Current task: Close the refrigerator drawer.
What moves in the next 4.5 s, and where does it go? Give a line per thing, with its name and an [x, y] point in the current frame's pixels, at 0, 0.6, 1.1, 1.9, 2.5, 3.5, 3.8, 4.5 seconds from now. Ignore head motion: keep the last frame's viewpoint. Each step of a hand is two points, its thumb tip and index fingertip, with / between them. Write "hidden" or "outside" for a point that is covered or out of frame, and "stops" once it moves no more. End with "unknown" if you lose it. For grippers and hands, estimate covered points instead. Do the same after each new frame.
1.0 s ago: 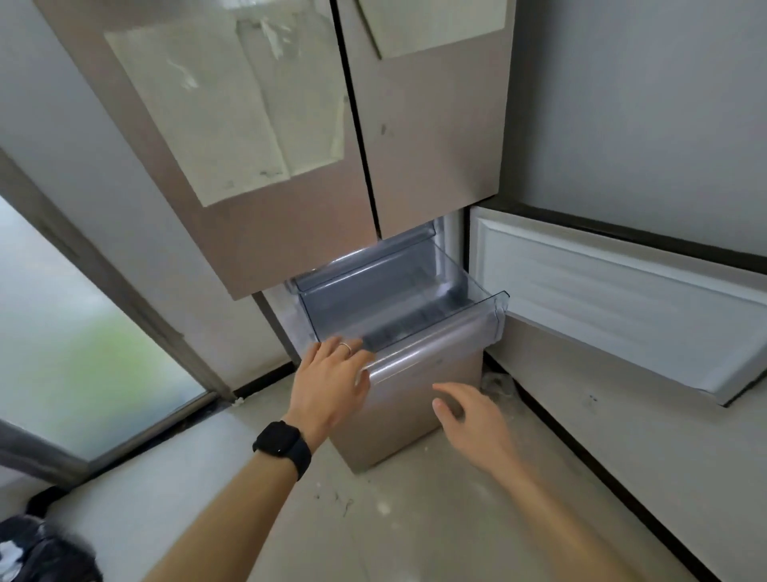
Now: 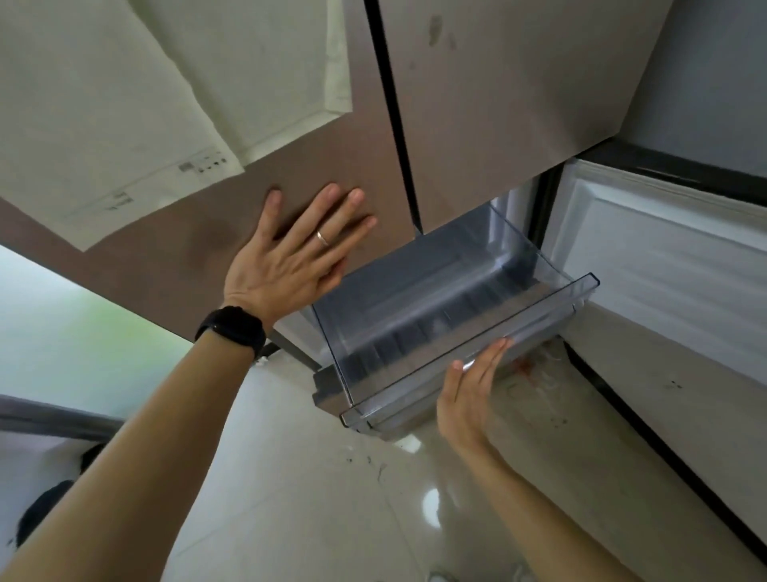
clear plastic refrigerator drawer: [446, 322] [432, 300] [422, 279] [416, 266] stops
brown refrigerator compartment door with white lining: [677, 264] [677, 264] [677, 264] [677, 264] [677, 264] [712, 359] [644, 374] [468, 320]
left hand: [348, 258]/[373, 219] [351, 261]/[375, 221] [348, 255]/[370, 216] [350, 253]/[369, 208] [521, 182]/[562, 103] [499, 199]/[544, 125] [416, 265]/[436, 202] [245, 335]/[229, 277]
right hand: [456, 358]/[500, 338] [427, 300]/[451, 297] [410, 271]/[414, 268] [408, 301]/[412, 291] [645, 204]/[644, 184] [691, 218]/[731, 210] [626, 286]/[684, 238] [436, 390]/[462, 338]

